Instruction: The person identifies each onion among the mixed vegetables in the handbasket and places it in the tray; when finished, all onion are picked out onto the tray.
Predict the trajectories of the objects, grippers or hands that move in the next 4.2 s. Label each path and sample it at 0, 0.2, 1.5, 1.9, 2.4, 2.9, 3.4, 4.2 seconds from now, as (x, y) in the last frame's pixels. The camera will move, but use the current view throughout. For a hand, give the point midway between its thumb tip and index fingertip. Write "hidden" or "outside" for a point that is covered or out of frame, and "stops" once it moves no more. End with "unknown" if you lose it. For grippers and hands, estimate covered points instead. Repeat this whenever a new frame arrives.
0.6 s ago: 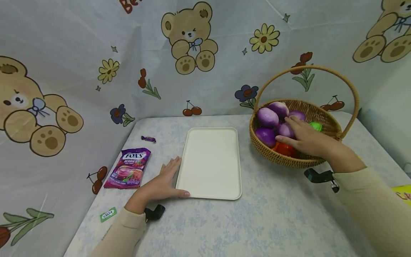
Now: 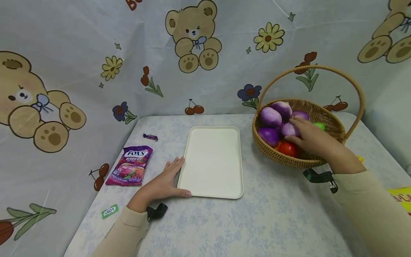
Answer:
pale purple striped onion: (290, 131) (290, 131) (236, 158) (227, 176) (228, 182) stops
right hand: (291, 129) (291, 129) (236, 159) (227, 177) (226, 183) (226, 184) (226, 181) (263, 123)

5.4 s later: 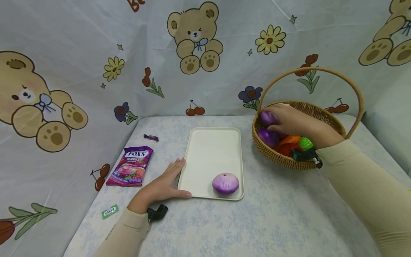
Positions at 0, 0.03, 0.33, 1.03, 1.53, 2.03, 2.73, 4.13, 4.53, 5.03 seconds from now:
light purple onion: (269, 118) (269, 118) (269, 118) (270, 116) (245, 125) (226, 160) (227, 163) stops
right hand: (267, 121) (268, 121) (268, 121) (269, 118) (245, 127) (224, 163) (226, 164) (278, 105) (279, 111) (278, 111)

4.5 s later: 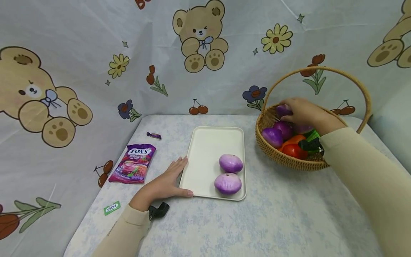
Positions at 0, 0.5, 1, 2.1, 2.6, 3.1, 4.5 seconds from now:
white-topped purple onion: (284, 111) (284, 111) (272, 118) (230, 146) (230, 147) stops
right hand: (284, 112) (283, 111) (270, 121) (229, 147) (228, 145) (246, 124) (270, 130)

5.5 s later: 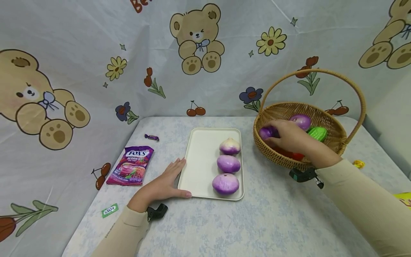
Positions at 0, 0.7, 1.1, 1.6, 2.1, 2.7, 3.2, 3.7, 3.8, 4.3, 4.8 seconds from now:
dark violet onion: (268, 133) (261, 120) (228, 139) (204, 168) (200, 180) stops
right hand: (268, 133) (261, 121) (227, 142) (202, 171) (202, 180) (207, 170) (244, 124) (278, 99) (278, 99) (274, 113) (274, 128)

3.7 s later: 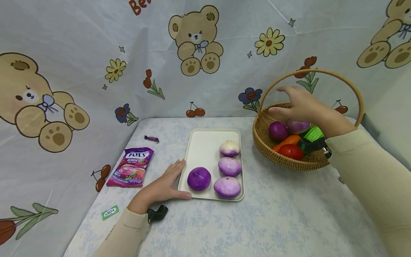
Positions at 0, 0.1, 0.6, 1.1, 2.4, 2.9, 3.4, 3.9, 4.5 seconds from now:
magenta onion: (278, 131) (278, 131) (278, 131) (277, 129) (275, 119) (258, 117) (217, 140) (207, 158) (206, 157)
right hand: (277, 99) (277, 100) (273, 113) (273, 128) (274, 119) (258, 118) (216, 142) (206, 160) (206, 156)

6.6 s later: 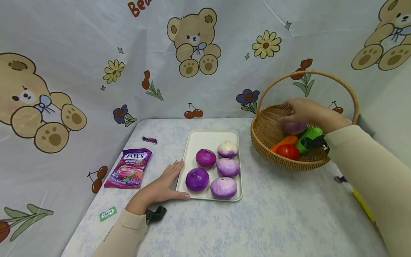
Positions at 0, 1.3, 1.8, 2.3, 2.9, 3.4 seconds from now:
mauve round onion: (294, 126) (278, 118) (240, 124) (209, 138) (209, 143) (209, 143)
right hand: (284, 114) (276, 119) (239, 126) (208, 139) (207, 140) (211, 139)

